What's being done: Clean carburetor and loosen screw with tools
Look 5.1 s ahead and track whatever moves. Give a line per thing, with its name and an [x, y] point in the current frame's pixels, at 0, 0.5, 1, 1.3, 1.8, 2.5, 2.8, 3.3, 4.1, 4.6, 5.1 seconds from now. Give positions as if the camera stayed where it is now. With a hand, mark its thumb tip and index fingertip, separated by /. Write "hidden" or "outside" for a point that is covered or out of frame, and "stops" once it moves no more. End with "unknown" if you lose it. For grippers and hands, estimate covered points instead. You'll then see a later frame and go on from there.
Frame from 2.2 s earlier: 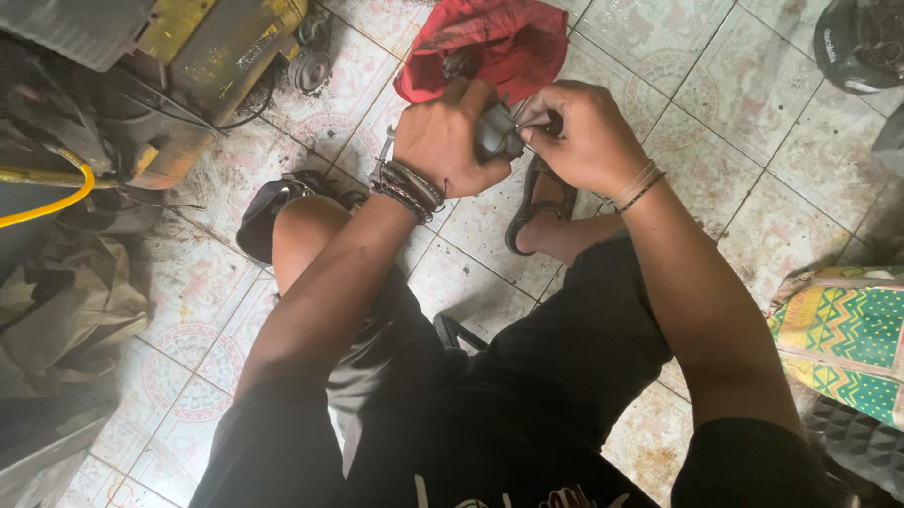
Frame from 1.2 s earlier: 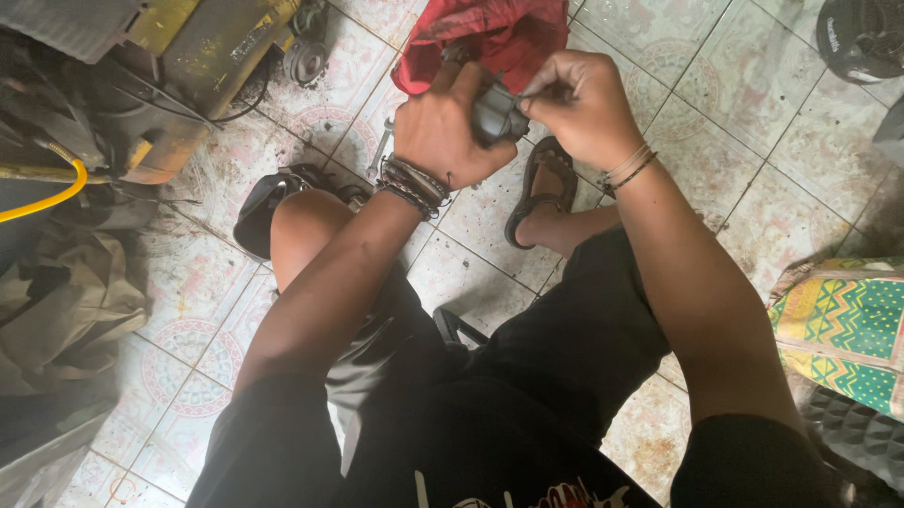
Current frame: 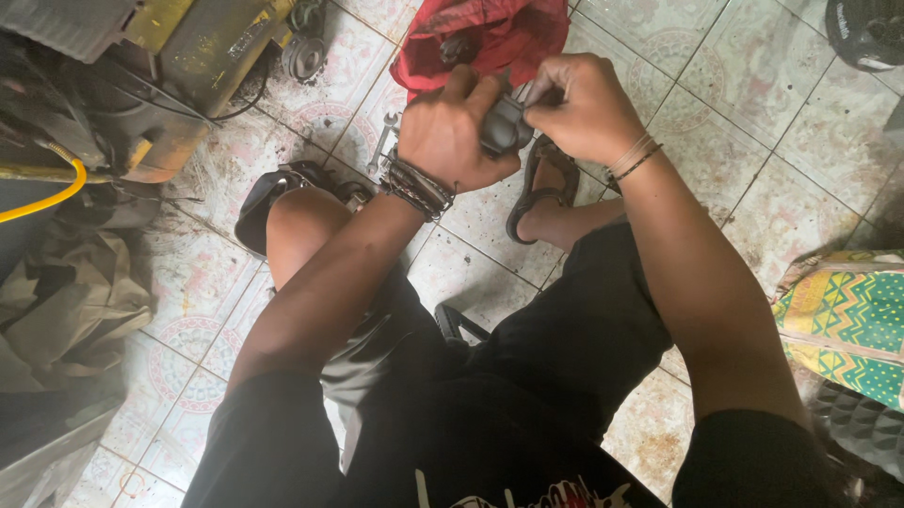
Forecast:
gray metal carburetor: [503, 124] [495, 108] [500, 121] [496, 102] [499, 116] [500, 117] [494, 107] [485, 100] [490, 96] [494, 110] [504, 123]
small folded piece of sandpaper: [524, 106] [528, 85] [517, 102] [528, 68] [521, 95] [521, 94] [520, 72] [526, 72] [542, 34] [521, 81] [546, 55]
left hand: [514, 156]/[500, 80] [511, 132]/[489, 77] [511, 151]/[495, 84] [511, 128]/[486, 73] [511, 146]/[496, 80] [512, 145]/[492, 83] [507, 131]/[487, 73] [497, 127]/[473, 70] [503, 123]/[480, 64] [505, 132]/[491, 83] [508, 147]/[504, 97]
right hand: [537, 109]/[531, 111] [531, 88]/[536, 82] [528, 106]/[526, 106] [529, 69]/[540, 65] [529, 100]/[526, 96] [535, 99]/[531, 98] [520, 75]/[530, 73] [522, 75]/[536, 71] [541, 33]/[549, 31] [526, 81]/[523, 75] [552, 51]/[551, 53]

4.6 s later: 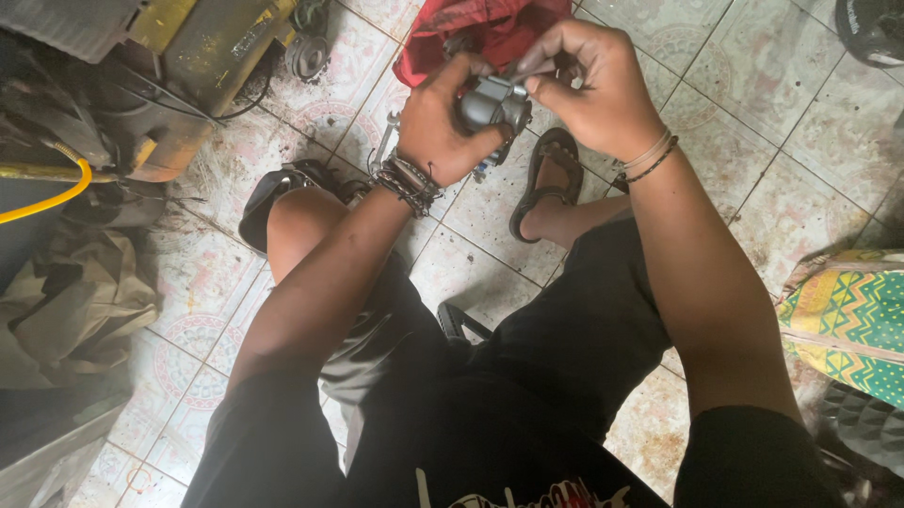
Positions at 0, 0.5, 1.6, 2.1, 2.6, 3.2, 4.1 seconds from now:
gray metal carburetor: [493, 107] [503, 120] [509, 129] [492, 117] [475, 102] [483, 107] [458, 85]
small folded piece of sandpaper: [520, 78] [545, 52] [534, 101] [547, 43] [514, 84] [507, 84] [533, 72]
left hand: [505, 130]/[491, 81] [507, 144]/[503, 94] [511, 162]/[512, 91] [476, 116]/[494, 71] [447, 89]/[468, 56] [462, 91]/[477, 57] [416, 60]/[450, 43]
right hand: [525, 78]/[523, 72] [551, 48]/[550, 50] [540, 99]/[540, 97] [555, 43]/[558, 39] [527, 89]/[525, 93] [512, 87]/[516, 85] [541, 75]/[541, 74]

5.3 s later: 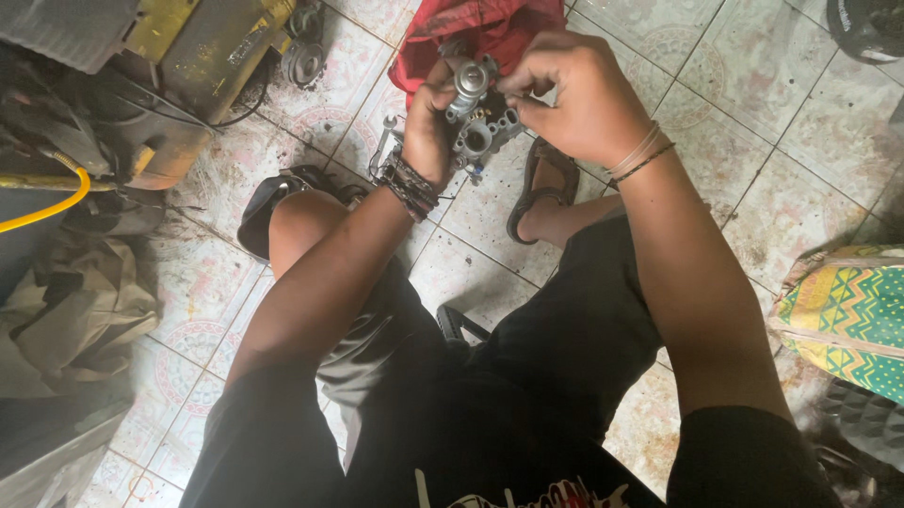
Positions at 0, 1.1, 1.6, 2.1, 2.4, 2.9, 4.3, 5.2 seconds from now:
small folded piece of sandpaper: [503, 90] [498, 77] [497, 73] [501, 81] [497, 83] [502, 71] [507, 77] [505, 67]
left hand: [451, 90]/[474, 74] [439, 80]/[471, 54] [432, 74]/[467, 52] [448, 82]/[473, 54] [447, 86]/[467, 60] [447, 85]/[468, 60] [455, 101]/[469, 70] [446, 91]/[466, 61]
right hand: [512, 97]/[505, 95] [505, 80]/[508, 78] [503, 77]/[505, 72] [510, 83]/[504, 78] [505, 91]/[491, 76] [512, 76]/[507, 61] [509, 87]/[509, 87] [515, 73]/[507, 68]

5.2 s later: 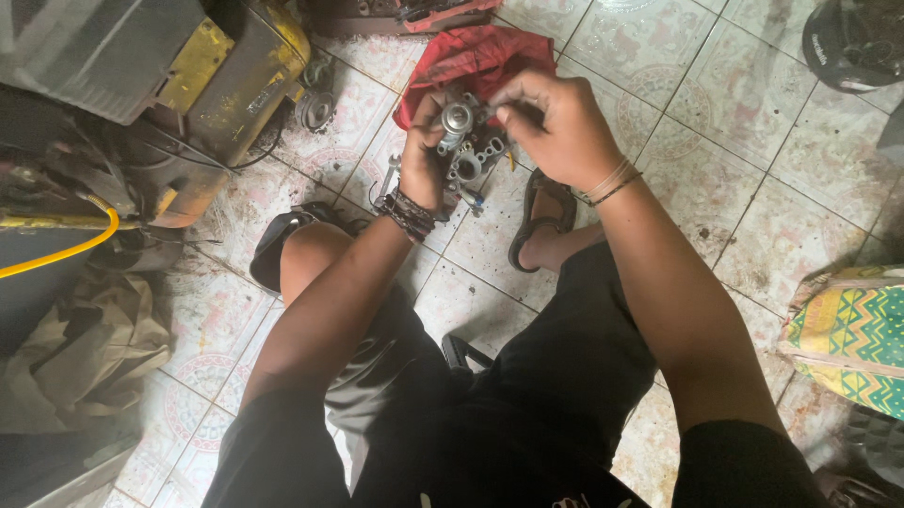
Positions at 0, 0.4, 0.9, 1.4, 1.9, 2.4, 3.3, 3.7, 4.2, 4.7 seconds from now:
gray metal carburetor: [466, 141] [474, 151] [462, 141] [459, 140] [456, 135] [446, 123] [436, 117] [444, 118] stops
small folded piece of sandpaper: [492, 109] [499, 123] [508, 96] [503, 126] [522, 104] [503, 126] [464, 138] [474, 137] [476, 141] [479, 142]
left hand: [441, 131]/[458, 105] [456, 147]/[458, 114] [429, 125]/[458, 94] [421, 119]/[467, 106] [425, 119]/[455, 82] [407, 109]/[441, 95] [397, 111]/[411, 93] [406, 109]/[423, 95] [413, 110]/[428, 87] [415, 113]/[430, 93]
right hand: [501, 113]/[493, 110] [503, 124]/[493, 123] [516, 96]/[509, 96] [510, 126]/[501, 124] [539, 106]/[532, 113] [513, 130]/[503, 124] [471, 142]/[473, 141] [483, 139]/[486, 136] [485, 144]/[485, 141] [488, 146]/[488, 142]

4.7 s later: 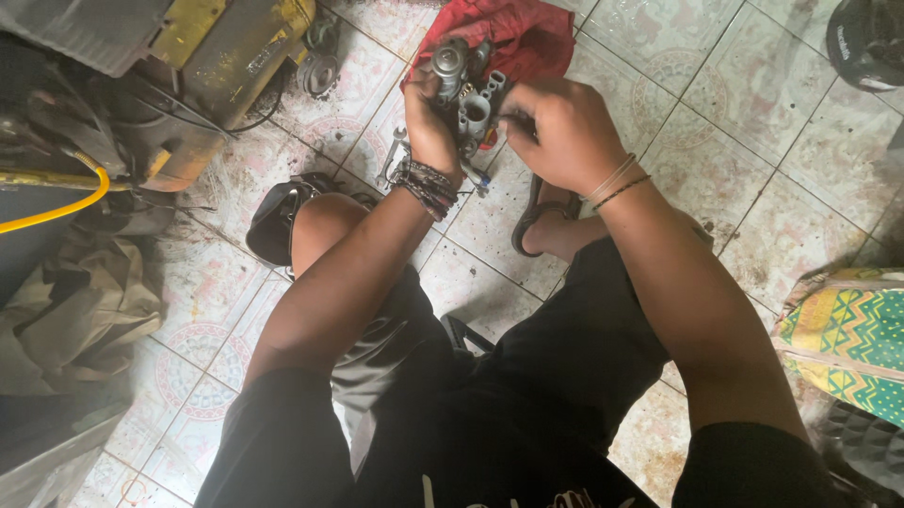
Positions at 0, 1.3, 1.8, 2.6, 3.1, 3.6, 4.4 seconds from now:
gray metal carburetor: [468, 89] [452, 133] [442, 99] [429, 104] stops
screwdriver with blue and white handle: [473, 174] [522, 126] [529, 88] [598, 93] [582, 92] [572, 87] [577, 78]
left hand: [431, 81]/[448, 60] [411, 142]/[416, 84] [394, 92]/[401, 51] [407, 98]/[412, 77] [422, 117]/[423, 85] [424, 111]/[420, 83] [427, 109]/[420, 82]
right hand: [509, 121]/[508, 118] [535, 141]/[542, 124] [551, 135]/[547, 119] [681, 62]/[720, 37] [649, 56]/[689, 38] [647, 46]/[680, 32] [634, 31]/[672, 27]

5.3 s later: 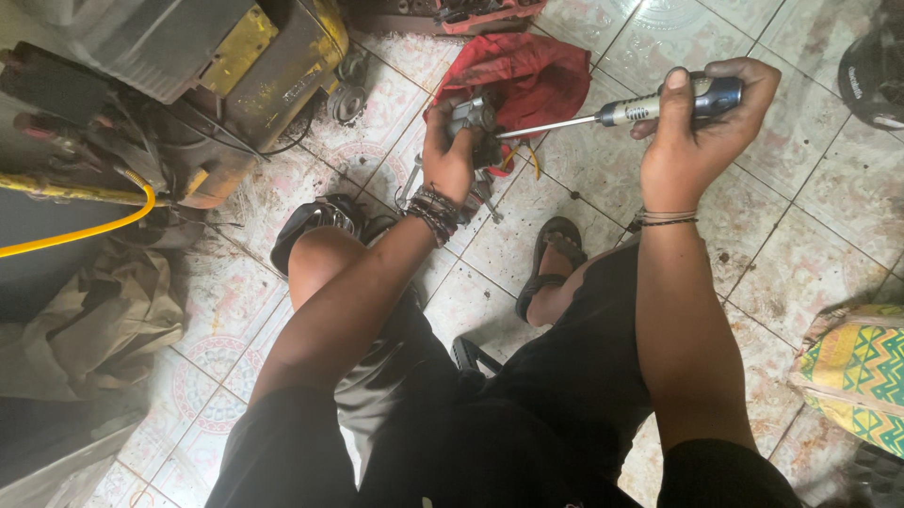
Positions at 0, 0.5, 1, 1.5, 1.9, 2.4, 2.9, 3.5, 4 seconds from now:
gray metal carburetor: [475, 127] [476, 128] [477, 131] [477, 138] [477, 138] [459, 127] [458, 120] [448, 113] [450, 113]
screwdriver with blue and white handle: [620, 113] [621, 114] [615, 116] [613, 116] [610, 118] [597, 112] stops
left hand: [471, 131]/[464, 103] [475, 133]/[465, 105] [473, 135]/[468, 113] [469, 137]/[466, 117] [467, 134]/[466, 116] [453, 128]/[449, 103] [455, 122]/[444, 98] [456, 121]/[435, 88] [456, 120]/[438, 88]
right hand: [683, 70]/[711, 77] [681, 66]/[710, 78] [668, 74]/[698, 77] [659, 82]/[696, 71] [655, 89]/[690, 69] [649, 88]/[674, 69] [669, 80]/[671, 60] [671, 71]/[664, 78] [669, 73]/[660, 87]

